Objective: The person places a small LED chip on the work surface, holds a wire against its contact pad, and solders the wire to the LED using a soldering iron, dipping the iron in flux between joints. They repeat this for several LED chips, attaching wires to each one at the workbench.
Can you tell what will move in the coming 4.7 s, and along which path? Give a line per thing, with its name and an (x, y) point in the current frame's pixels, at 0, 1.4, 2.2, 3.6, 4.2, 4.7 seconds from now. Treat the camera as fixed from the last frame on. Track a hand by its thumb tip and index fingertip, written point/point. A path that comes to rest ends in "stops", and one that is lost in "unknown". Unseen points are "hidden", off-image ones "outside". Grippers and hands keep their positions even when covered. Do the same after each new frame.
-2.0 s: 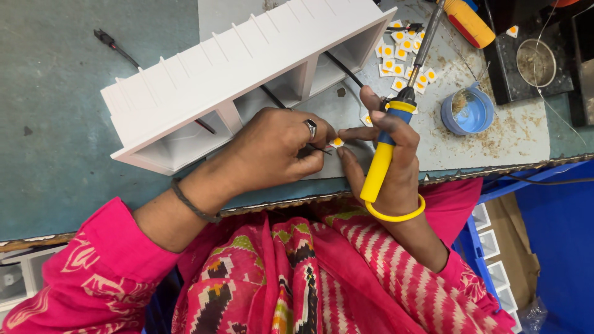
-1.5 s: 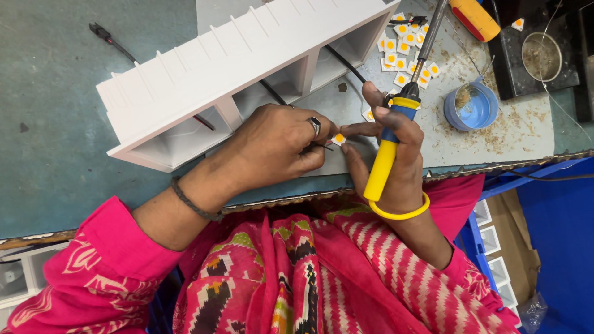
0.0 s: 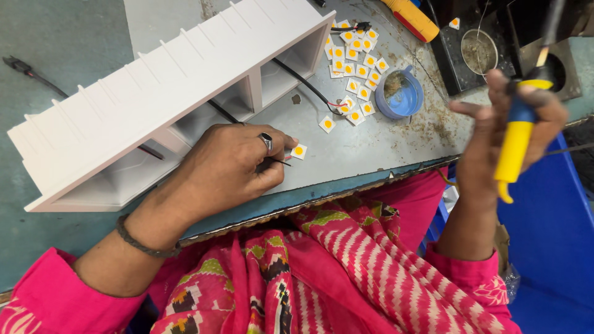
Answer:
yellow and blue soldering iron: (531, 91) (499, 91) (479, 95) (476, 96) (546, 128) (563, 194)
right hand: (495, 102)/(527, 93) (455, 119)/(485, 91) (402, 118)/(463, 97) (421, 123)/(461, 97) (515, 131)/(522, 113) outside/(569, 204)

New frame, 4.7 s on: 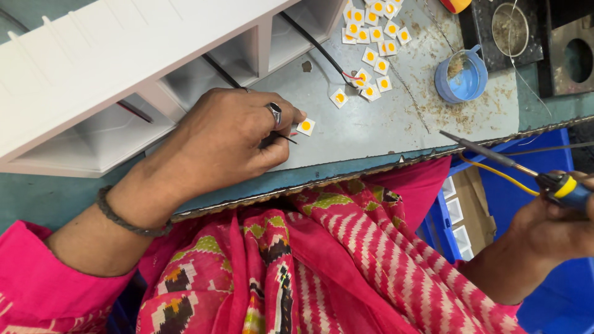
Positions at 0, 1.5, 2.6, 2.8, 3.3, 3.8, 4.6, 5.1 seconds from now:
yellow and blue soldering iron: (566, 187) (442, 154) (427, 145) (413, 144) (445, 141) (421, 145) (457, 139) (366, 97)
right hand: outside/(572, 197) (463, 152)/(472, 142) (435, 141)/(451, 133) (423, 139)/(438, 132) (476, 142)/(488, 128) (430, 144)/(444, 137) (483, 161)/(511, 127) (336, 128)/(344, 123)

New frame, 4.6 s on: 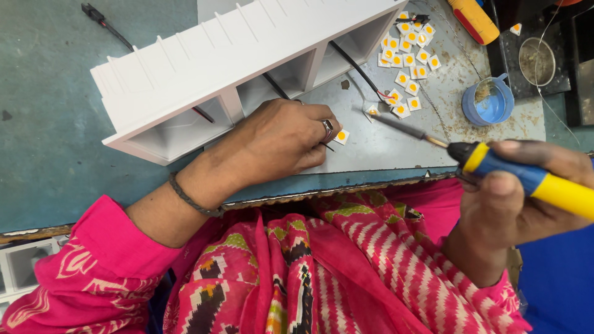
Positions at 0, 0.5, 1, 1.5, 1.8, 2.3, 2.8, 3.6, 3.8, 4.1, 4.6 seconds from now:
yellow and blue soldering iron: (483, 161) (396, 117) (397, 107) (392, 106) (395, 102) (389, 101) (389, 104) (389, 103) (391, 104) (392, 105) (478, 141)
left hand: (321, 149)/(328, 136) (323, 147)/(322, 139) (327, 141)/(336, 129) (325, 144)/(337, 135) (329, 146)/(333, 137) (325, 150)/(329, 142) (317, 152)/(310, 143) (319, 150)/(315, 140) (317, 148)/(314, 139) (316, 145)/(314, 137) (319, 141)/(322, 133)
right hand: (508, 182)/(537, 153) (365, 143)/(374, 139) (335, 148)/(375, 127) (341, 137)/(372, 120) (341, 134)/(375, 117) (340, 133)/(370, 119) (339, 136)/(371, 117) (337, 136)/(371, 116) (337, 136)/(373, 117) (335, 136)/(372, 120) (463, 169)/(485, 143)

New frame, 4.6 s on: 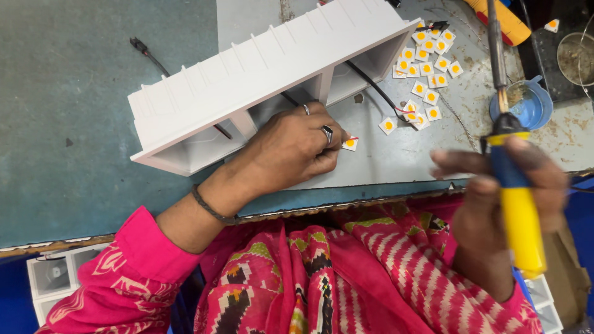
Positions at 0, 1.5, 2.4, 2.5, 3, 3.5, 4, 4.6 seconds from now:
yellow and blue soldering iron: (509, 148) outside outside outside (514, 188) (462, 172) (459, 172) (463, 177)
left hand: (334, 153)/(337, 145) (330, 152)/(328, 148) (331, 151)/(329, 148) (331, 153)/(328, 148) (334, 154)/(340, 143) (336, 155)/(331, 147) (335, 157)/(327, 153) (336, 155)/(329, 152)
right hand: (492, 180)/(518, 150) outside outside outside (541, 189)/(555, 174) (470, 170)/(485, 163) (466, 166)/(481, 158) (468, 173)/(487, 162)

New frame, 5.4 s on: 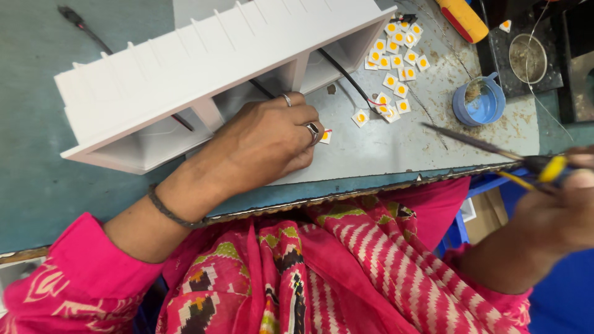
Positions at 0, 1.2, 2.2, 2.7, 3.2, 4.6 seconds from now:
yellow and blue soldering iron: (557, 170) (575, 184) (448, 178) (431, 169) (438, 169) (511, 169)
square white and yellow LED chip: (326, 136) (326, 136) (326, 136) (326, 136) (326, 136) (328, 90)
black cable with red and black leads: (263, 89) (260, 86) (259, 81) (263, 84) (264, 84) (251, 70)
left hand: (307, 149)/(292, 149) (310, 147)/(300, 145) (309, 148)/(303, 142) (311, 147)/(307, 139) (311, 146)/(304, 141) (313, 97)/(303, 90)
right hand: (564, 168)/(564, 166) (585, 182)/(585, 183) (457, 180)/(475, 164) (435, 169)/(448, 162) (442, 169)/(460, 159) (530, 193)/(544, 160)

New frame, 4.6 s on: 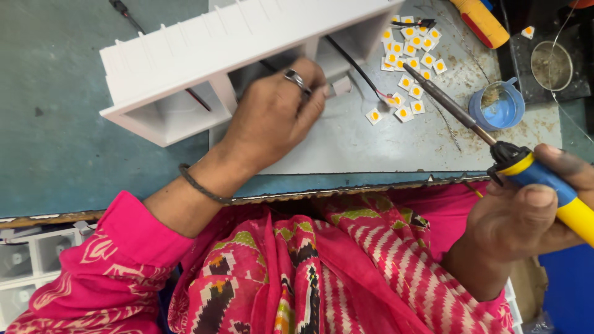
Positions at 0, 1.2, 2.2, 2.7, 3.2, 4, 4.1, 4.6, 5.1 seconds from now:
yellow and blue soldering iron: (523, 170) (507, 174) (504, 182) (516, 168) (524, 155) (535, 136) (536, 136) (535, 136) (417, 101)
white three-compartment housing: (252, 58) (204, 45) (214, 67) (215, 75) (221, 85) (221, 95) stops
square white and yellow LED chip: (341, 86) (323, 78) stops
black cable with red and black leads: (269, 67) (289, 64) stops
black cable with red and black leads: (199, 99) (178, 81) (230, 91) (229, 92) (235, 99) (247, 114) (247, 113) (242, 112) (242, 111)
small blue flux cup: (497, 106) (497, 106) (497, 106) (497, 106) (497, 106) (491, 104) (490, 104) (489, 108) (361, 115)
left hand: (324, 91)/(315, 84) (200, 127)/(187, 82) (295, 116)/(287, 101) (287, 102)/(288, 97) (298, 103)/(293, 102) (308, 122)/(300, 126) (309, 125)/(301, 128) (304, 118)/(298, 122) (305, 119)/(299, 121)
right hand: (540, 193)/(559, 162) (524, 200)/(494, 192) (528, 201)/(521, 175) (528, 192)/(515, 171) (551, 164)/(519, 154) (475, 137)/(520, 105) (476, 137)/(518, 106) (474, 130)/(510, 105) (346, 138)/(426, 99)

